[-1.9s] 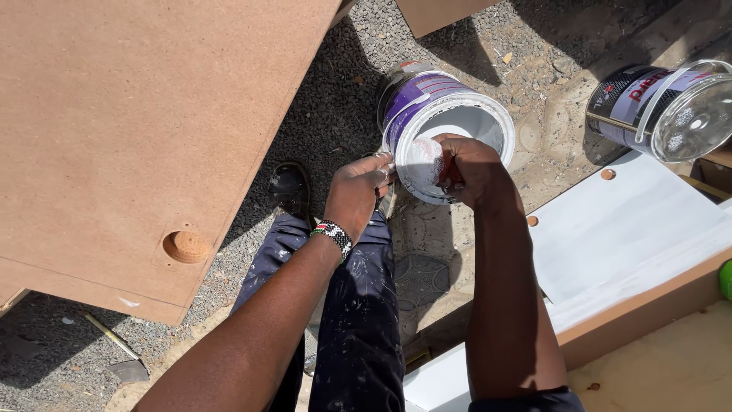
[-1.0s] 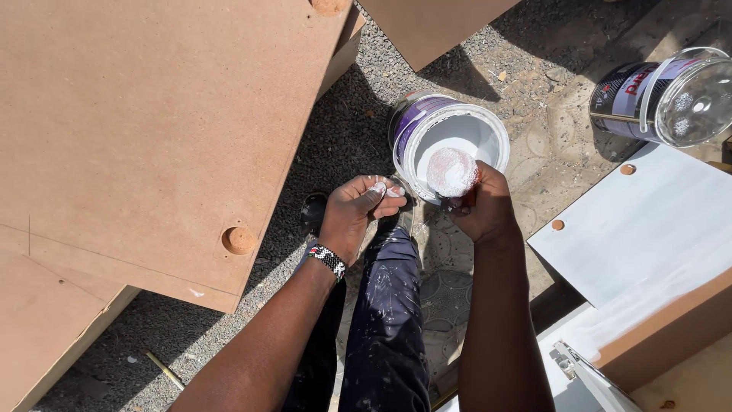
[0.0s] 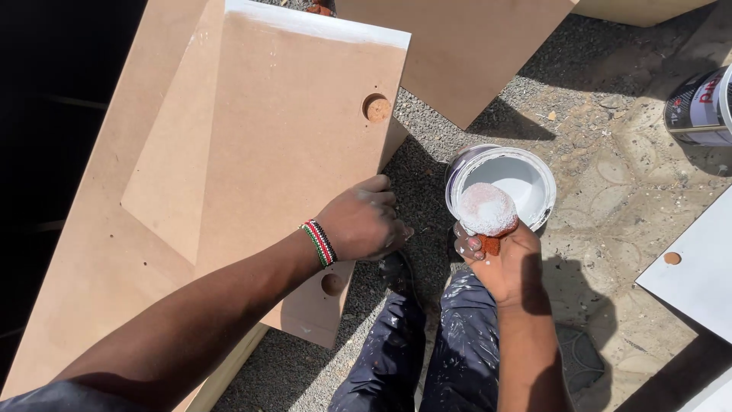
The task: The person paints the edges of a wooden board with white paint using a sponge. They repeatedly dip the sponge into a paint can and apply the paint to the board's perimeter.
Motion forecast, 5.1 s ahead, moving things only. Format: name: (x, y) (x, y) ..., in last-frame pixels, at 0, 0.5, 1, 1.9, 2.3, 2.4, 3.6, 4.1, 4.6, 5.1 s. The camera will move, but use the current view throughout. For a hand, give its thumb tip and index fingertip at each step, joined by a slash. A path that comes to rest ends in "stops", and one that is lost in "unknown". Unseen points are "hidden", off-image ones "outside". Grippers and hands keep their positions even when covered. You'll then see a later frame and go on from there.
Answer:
orange sponge with white paint: (487, 213) (442, 154) (432, 92) (473, 45) (426, 137) (386, 267) (386, 260) (427, 119) (417, 169) (378, 250)
wooden board with two hinge holes and white edges: (297, 166) (311, 176) (308, 169) (308, 171) (308, 167) (308, 166) (311, 158) (313, 157) (306, 156) (305, 166)
left hand: (408, 229)/(385, 232) (352, 130)/(300, 92) (353, 133)/(301, 93) (358, 139)/(299, 95) (364, 138)/(303, 95) (367, 139)/(303, 93) (366, 141)/(304, 90) (366, 144)/(309, 92) (362, 139)/(304, 88) (371, 147)/(301, 92)
right hand: (494, 208)/(479, 204) (451, 158)/(458, 149) (440, 110)/(437, 99) (474, 34)/(471, 32) (431, 137)/(437, 136) (401, 254)/(399, 250) (397, 250)/(399, 244) (428, 113)/(431, 112) (435, 141)/(428, 143) (386, 243)/(390, 242)

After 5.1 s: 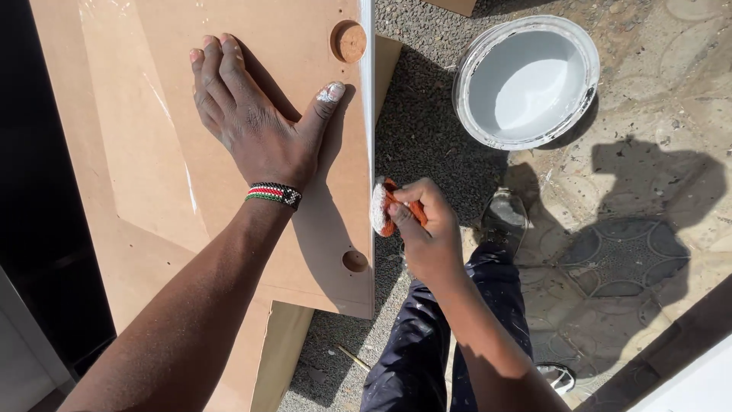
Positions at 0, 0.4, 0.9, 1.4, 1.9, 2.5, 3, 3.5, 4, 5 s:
orange sponge with white paint: (384, 207) (378, 300) outside (369, 142) (441, 266) (378, 230) (378, 324) (375, 254) (366, 91) (390, 72)
wooden board with two hinge holes and white edges: (269, 132) (272, 155) (265, 136) (256, 159) (276, 204) (269, 170) (274, 155) (272, 155) (270, 156) (260, 90)
left hand: (338, 84)/(224, 36) (340, 67)/(235, 40) (311, 68)/(240, 30) (308, 66)/(242, 44) (361, 238)/(305, 168) (356, 227)/(299, 152) (352, 218)/(300, 149) (353, 218)/(297, 148) (351, 221)/(296, 151) (317, 97)/(233, 32)
right hand: (392, 197)/(396, 195) (388, 289)/(390, 291) outside (369, 180)/(358, 172) (453, 272)/(432, 260) (384, 237)/(386, 227) (384, 311)/(382, 309) (384, 259)/(389, 260) (375, 86)/(375, 97) (412, 77)/(406, 67)

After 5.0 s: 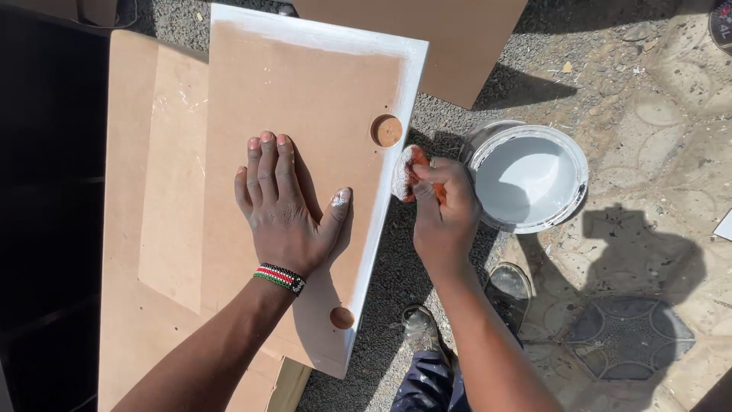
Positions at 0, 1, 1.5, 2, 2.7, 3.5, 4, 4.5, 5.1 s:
orange sponge with white paint: (409, 173) (473, 29) (435, 146) (399, 210) (367, 341) (396, 127) (368, 269) (393, 327) (364, 351)
wooden board with two hinge holes and white edges: (300, 183) (301, 175) (300, 177) (297, 190) (286, 218) (293, 196) (272, 239) (281, 248) (289, 210)
left hand: (346, 190)/(284, 138) (345, 194)/(282, 142) (341, 192)/(283, 142) (337, 184)/(283, 142) (332, 178)/(276, 139) (334, 183)/(282, 140) (334, 191)/(288, 165) (333, 188)/(306, 193) (311, 168)/(271, 138)
right hand: (427, 177)/(423, 171) (481, 21)/(486, 23) (439, 144)/(434, 131) (402, 199)/(394, 202) (381, 342)/(378, 341) (410, 115)/(403, 112) (373, 275)/(374, 262) (396, 342)/(412, 327) (381, 365)/(377, 363)

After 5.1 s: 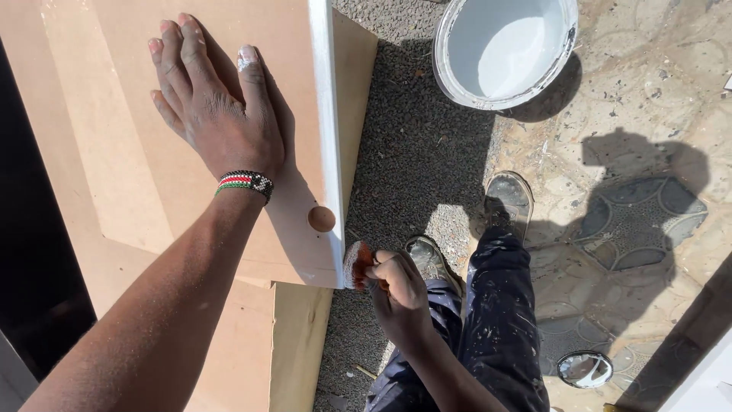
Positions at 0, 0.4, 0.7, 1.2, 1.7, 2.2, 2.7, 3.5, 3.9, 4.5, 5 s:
orange sponge with white paint: (358, 265) (353, 32) outside (355, 129) (434, 255) (493, 216) (484, 170) (532, 90) outside outside (417, 196)
wooden board with two hinge holes and white edges: (234, 114) (222, 62) (222, 54) (218, 75) (220, 96) (230, 111) (206, 101) (205, 71) (235, 48) (249, 43) (263, 91)
left hand: (245, 53)/(187, 21) (264, 54)/(198, 16) (266, 61)/(198, 20) (269, 49)/(193, 19) (250, 56)/(195, 33) (215, 51)/(167, 84) (252, 52)/(183, 72) (316, 106)/(249, 43) (302, 23)/outside (337, 26)/outside (329, 21)/outside
right hand: (378, 276)/(374, 275) (386, 41)/(374, 31) outside (363, 123)/(373, 116) (449, 248)/(444, 238) (511, 209)/(510, 204) (509, 160)/(500, 150) (551, 94)/(545, 87) outside outside (412, 194)/(415, 199)

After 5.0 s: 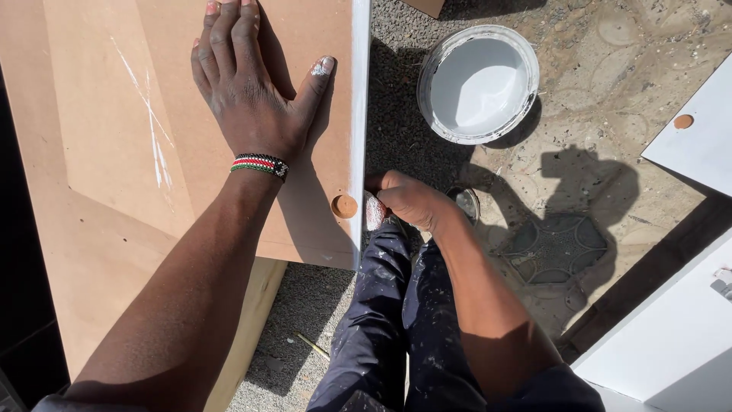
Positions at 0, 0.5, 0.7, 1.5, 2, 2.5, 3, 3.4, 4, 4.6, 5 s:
orange sponge with white paint: (375, 212) (397, 290) (367, 318) (368, 194) (456, 121) (467, 80) (466, 86) (455, 91) (457, 98) (365, 159) (369, 209)
wooden board with two hinge holes and white edges: (257, 109) (252, 91) (250, 100) (214, 80) (222, 103) (222, 103) (222, 103) (222, 103) (222, 103) (185, 92) (190, 93)
left hand: (326, 60)/(251, 3) (307, 39)/(218, 5) (254, 16)/(183, 20) (156, 110)/(129, 126) (326, 209)/(329, 201) (412, 141)/(415, 160) (408, 129)/(414, 119) (423, 125)/(418, 105) (426, 141)/(422, 121) (219, 29)/(143, 31) (213, 24)/(144, 28)
right hand: (371, 210)/(372, 214) (403, 280)/(388, 270) (371, 304)/(347, 263) (382, 169)/(394, 105) (472, 109)/(470, 117) (466, 88)/(474, 73) (474, 79)/(481, 74) (462, 94)/(464, 80) (459, 88)/(457, 88) (371, 159)/(379, 153) (380, 215)/(377, 212)

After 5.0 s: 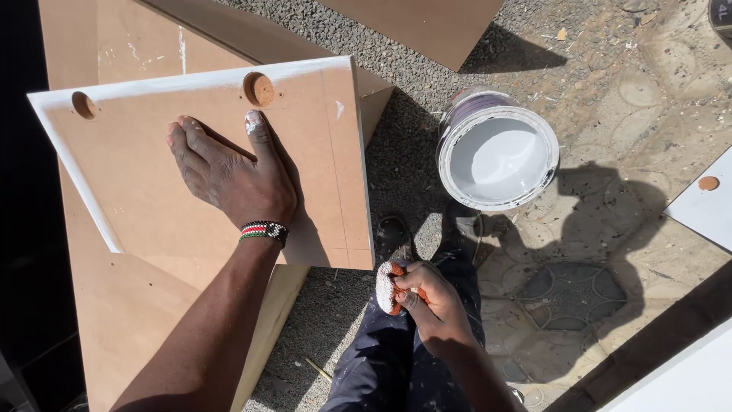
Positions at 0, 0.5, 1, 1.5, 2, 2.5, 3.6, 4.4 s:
orange sponge with white paint: (390, 287) (381, 256) (379, 243) (382, 297) (373, 175) (380, 261) hidden (359, 22)
wooden board with two hinge holes and white edges: (223, 172) (221, 170) (221, 169) (227, 164) (220, 164) (214, 162) (210, 167) (208, 167)
left hand: (250, 119)/(186, 119) (263, 123)/(186, 115) (266, 124)/(186, 119) (251, 121)/(187, 116) (256, 122)/(185, 118) (251, 119)/(184, 113) (258, 117)/(186, 117) (261, 119)/(190, 117)
right hand: (401, 294)/(398, 291) (389, 259)/(390, 257) (387, 236)/(387, 234) (391, 297)/(389, 301) (380, 179)/(388, 178) (388, 266)/(390, 262) unknown

